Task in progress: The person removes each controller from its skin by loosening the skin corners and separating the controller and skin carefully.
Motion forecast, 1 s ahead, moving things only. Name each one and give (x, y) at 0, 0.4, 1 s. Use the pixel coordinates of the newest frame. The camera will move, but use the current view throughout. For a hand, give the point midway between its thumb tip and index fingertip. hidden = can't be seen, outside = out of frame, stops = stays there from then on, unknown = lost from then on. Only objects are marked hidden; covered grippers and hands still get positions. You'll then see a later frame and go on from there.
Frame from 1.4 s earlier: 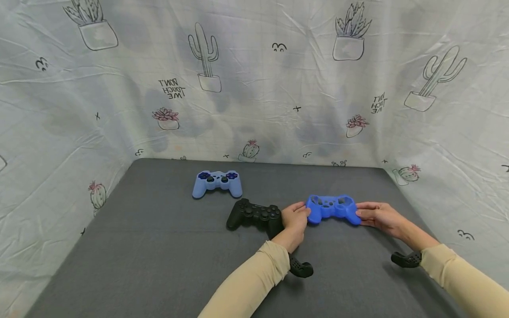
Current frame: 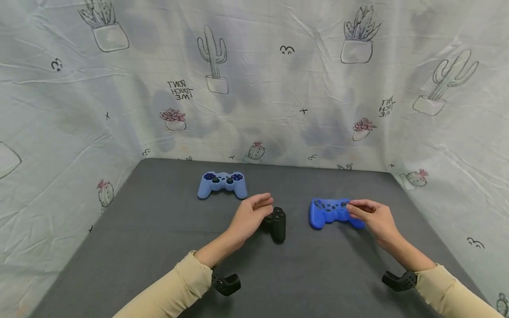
left hand: (271, 201) (244, 203) (228, 204)
right hand: (348, 207) (320, 216) (297, 221)

